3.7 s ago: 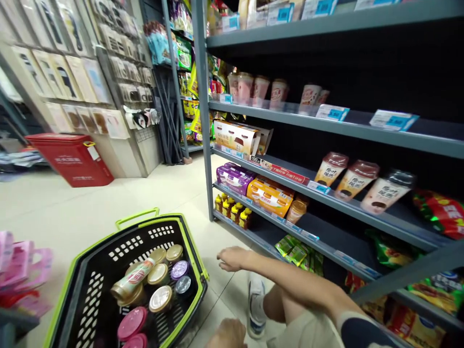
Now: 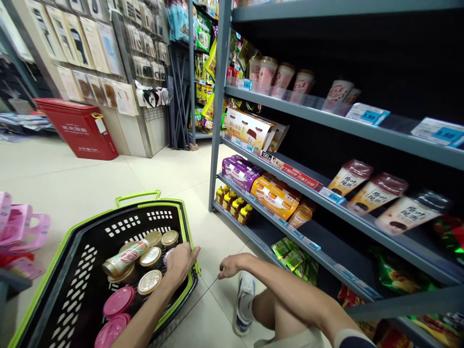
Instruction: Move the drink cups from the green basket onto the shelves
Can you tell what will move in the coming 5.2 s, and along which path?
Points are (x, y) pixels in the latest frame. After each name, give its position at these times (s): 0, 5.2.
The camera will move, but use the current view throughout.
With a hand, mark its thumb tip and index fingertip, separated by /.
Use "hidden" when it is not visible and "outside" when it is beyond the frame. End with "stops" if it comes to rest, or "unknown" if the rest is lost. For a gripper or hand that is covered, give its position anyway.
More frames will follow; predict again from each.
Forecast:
left hand: (197, 247)/(188, 253) (151, 263)/(147, 269)

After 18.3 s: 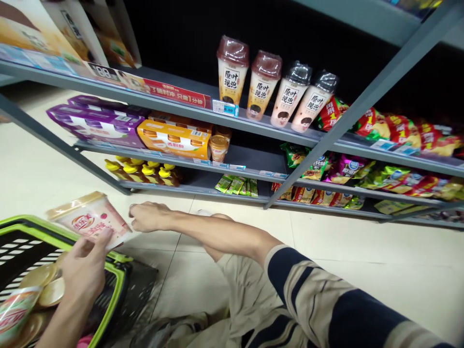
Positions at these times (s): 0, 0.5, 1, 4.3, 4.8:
pink milk tea cup with gold lid: (92, 222) (101, 226) (103, 226) (112, 214) (111, 215)
left hand: (113, 234)/(107, 234) (110, 233)/(113, 232) (111, 236)/(122, 232) unknown
right hand: (132, 225)/(130, 219) (133, 225)/(134, 227) (137, 227)/(141, 230) (119, 238)/(140, 227) (116, 238)/(141, 229)

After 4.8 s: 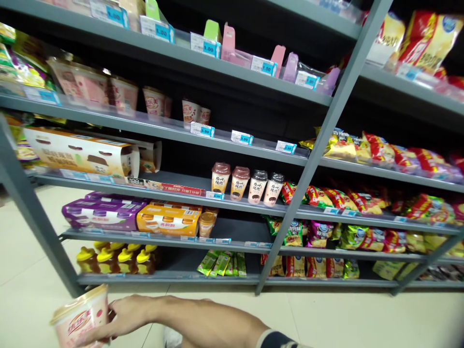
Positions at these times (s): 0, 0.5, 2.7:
pink milk tea cup with gold lid: (82, 320) (70, 334) (78, 328)
right hand: outside/(105, 343) outside/(93, 333) outside/(88, 325)

